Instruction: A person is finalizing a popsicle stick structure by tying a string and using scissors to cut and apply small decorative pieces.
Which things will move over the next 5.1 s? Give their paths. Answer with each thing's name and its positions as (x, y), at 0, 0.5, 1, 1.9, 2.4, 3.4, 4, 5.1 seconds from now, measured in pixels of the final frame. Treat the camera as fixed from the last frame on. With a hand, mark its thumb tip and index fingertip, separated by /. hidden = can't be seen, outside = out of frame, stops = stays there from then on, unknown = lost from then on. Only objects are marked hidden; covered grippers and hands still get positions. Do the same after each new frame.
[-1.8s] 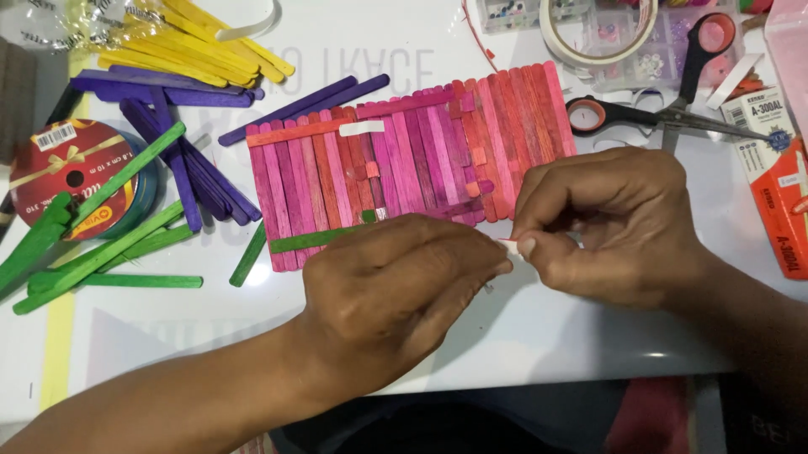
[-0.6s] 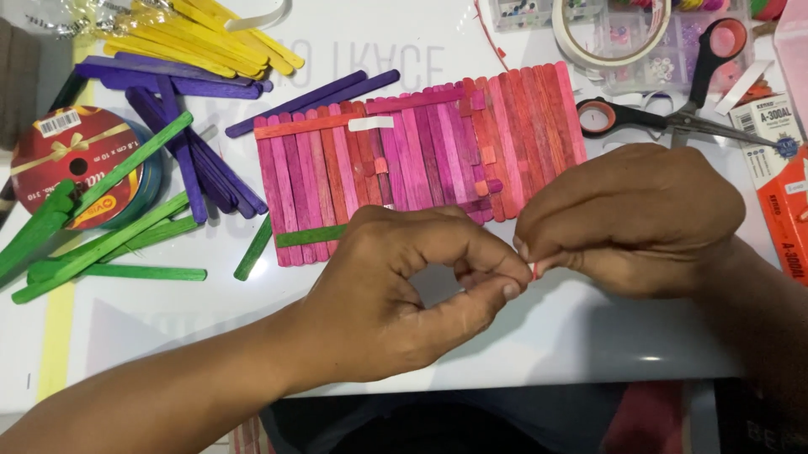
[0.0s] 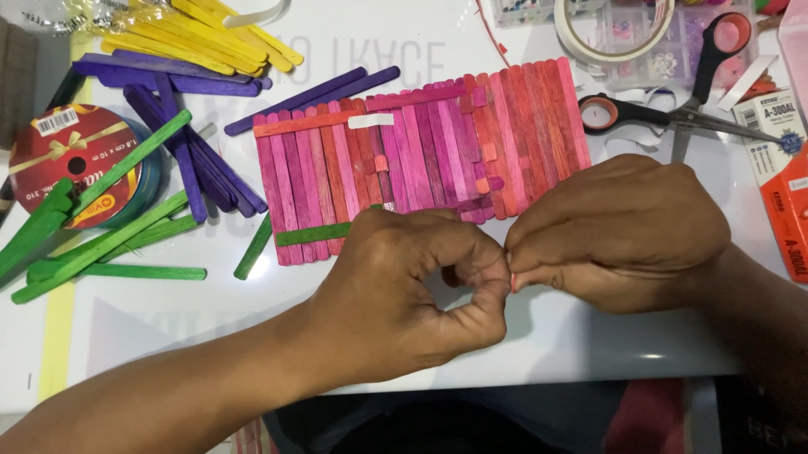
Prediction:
pink and red popsicle stick panel: (420, 158) (420, 158) (420, 158) (420, 158) (420, 158) (420, 158) (420, 158) (388, 162)
small orange stick piece: (513, 280) (501, 251) (503, 250) (523, 227) (540, 288) hidden (548, 275) (403, 210)
left hand: (497, 286)/(493, 292) (485, 253)/(476, 265) (485, 249)/(471, 264) (479, 270)/(473, 291) (524, 341)/(513, 293) (526, 354)/(513, 330) (466, 229)/(486, 235) (394, 325)/(372, 225)
right hand: (504, 287)/(516, 265) (488, 252)/(505, 236) (494, 255)/(508, 237) (536, 226)/(529, 230) (569, 284)/(554, 285) (567, 364)/(538, 324) (547, 270)/(571, 267) (420, 208)/(428, 223)

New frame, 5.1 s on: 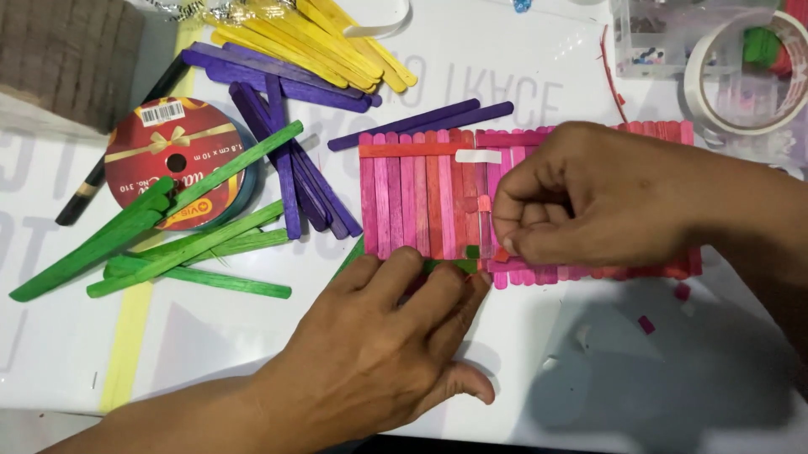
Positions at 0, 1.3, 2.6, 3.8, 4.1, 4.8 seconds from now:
pink and red popsicle stick panel: (492, 202) (486, 199) (499, 197) (482, 197) (521, 201) (527, 198)
small orange stick piece: (500, 253) (489, 249) (491, 246) (481, 247) (488, 244) (488, 244)
left hand: (508, 390)/(481, 272) (510, 371)/(478, 254) (512, 368)/(482, 260) (504, 370)/(469, 265) (495, 369)/(479, 272) (534, 369)/(509, 273)
right hand: (519, 255)/(527, 272) (507, 248)/(520, 266) (506, 251)/(513, 260) (504, 236)/(541, 241) (627, 160)/(652, 158) (743, 167)/(742, 164)

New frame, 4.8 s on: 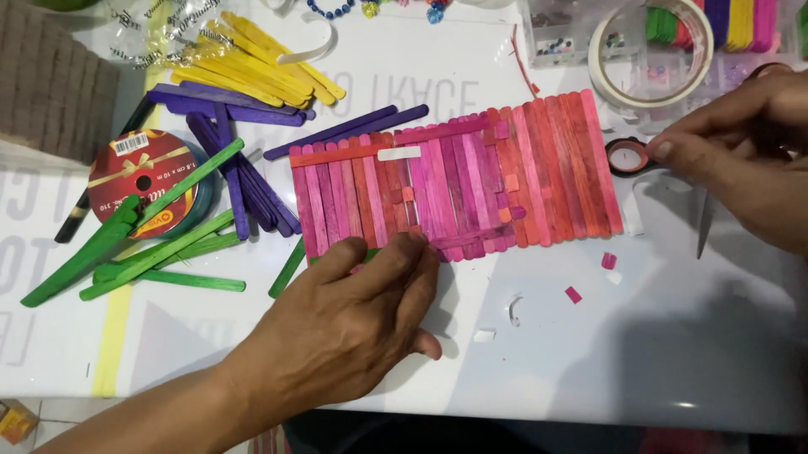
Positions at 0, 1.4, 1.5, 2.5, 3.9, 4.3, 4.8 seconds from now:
pink and red popsicle stick panel: (452, 187) (464, 181) (467, 187) (481, 237) (454, 237) (478, 237) (479, 220)
black and orange scissors: (702, 189) (702, 189) (702, 189) (702, 189) (728, 160) (774, 156) (732, 152)
left hand: (449, 335)/(428, 253) (359, 232)/(345, 152) (359, 237)/(337, 169) (407, 183)/(400, 190) (409, 200)/(405, 184) (430, 201)/(425, 164) (389, 157)/(383, 144)
right hand: (658, 138)/(659, 135) (625, 156)/(619, 113) (633, 163)/(630, 125) (654, 133)/(649, 110) (669, 180)/(705, 178) (711, 188)/(722, 175) unknown

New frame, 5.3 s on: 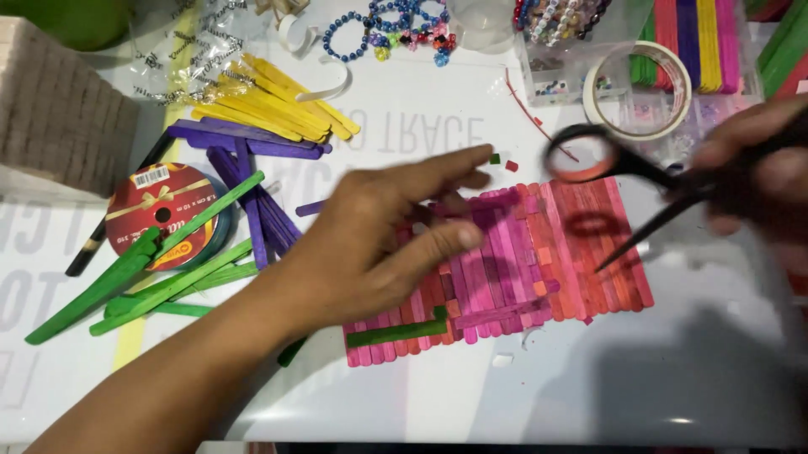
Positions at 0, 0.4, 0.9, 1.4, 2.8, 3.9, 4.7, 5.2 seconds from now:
black and orange scissors: (701, 184) (526, 184) (567, 193) (605, 138) (541, 183) (532, 184) stops
left hand: (480, 240)/(491, 148) (497, 243)/(518, 231) (490, 216)/(481, 203) (538, 383)/(556, 398) (445, 227)/(437, 213) (447, 226)/(435, 223) (444, 221)/(428, 228) (441, 222)/(424, 233)
right hand: (763, 175)/(698, 163) (562, 168)/(532, 146) (558, 201)/(540, 200) (608, 136)/(611, 143) (518, 190)/(536, 198) (518, 188)/(556, 199) (513, 187)/(541, 202) (516, 193)/(546, 211)

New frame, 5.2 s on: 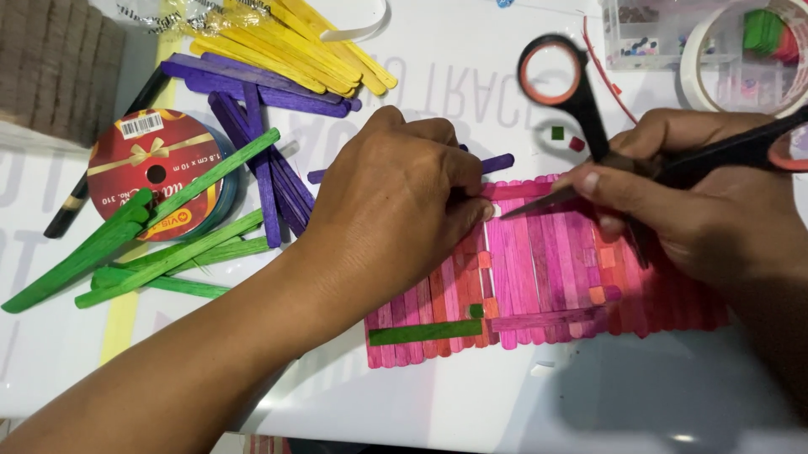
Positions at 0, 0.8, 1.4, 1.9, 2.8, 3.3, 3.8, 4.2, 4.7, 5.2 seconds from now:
black and orange scissors: (609, 170) (612, 159) (608, 158) (606, 157) outside (723, 95) (712, 94) (712, 103) (735, 92) (731, 92)
left hand: (478, 200)/(456, 212) (476, 197)/(456, 212) (470, 194)/(451, 215) (468, 189)/(451, 216) (493, 199)/(468, 208) (362, 109)/(349, 125) (439, 161)/(442, 171) (480, 203)/(476, 212) (492, 195)/(448, 226) (493, 186)/(492, 203)
right hand: (576, 173)/(612, 198) (575, 160)/(602, 183) (572, 162)/(620, 190) (570, 159)/(621, 188) (806, 32)/(742, 53) (684, 99)/(703, 127) (672, 108)/(696, 119) (672, 117)/(699, 128) (696, 105)/(713, 118) (688, 105)/(700, 113)

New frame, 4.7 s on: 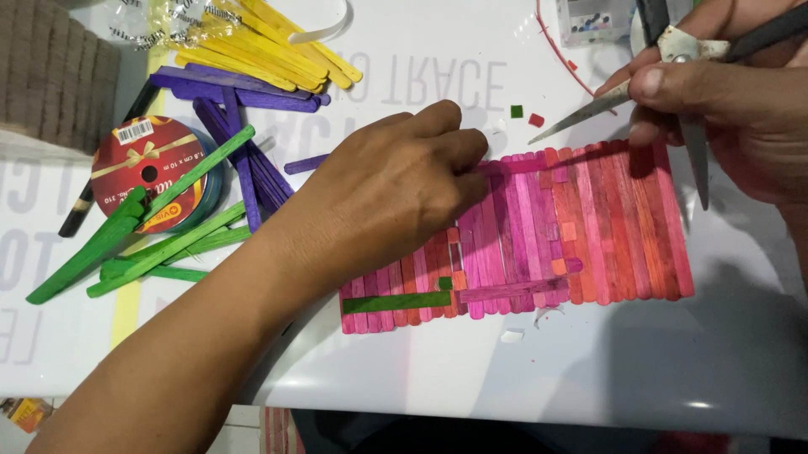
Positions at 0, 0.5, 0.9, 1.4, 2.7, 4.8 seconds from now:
black and orange scissors: (680, 55) (679, 56) (680, 54) (676, 56) (689, 48) (575, 99)
left hand: (460, 173)/(419, 204) (460, 164)/(460, 181) (447, 165)/(459, 178) (450, 157)/(454, 185) (458, 154)/(452, 180) (477, 153)/(476, 189)
right hand: (647, 71)/(663, 82) (640, 72)/(653, 79) (648, 74)/(661, 71) (648, 77)/(663, 59) (651, 74)/(611, 89) (588, 152)/(513, 108)

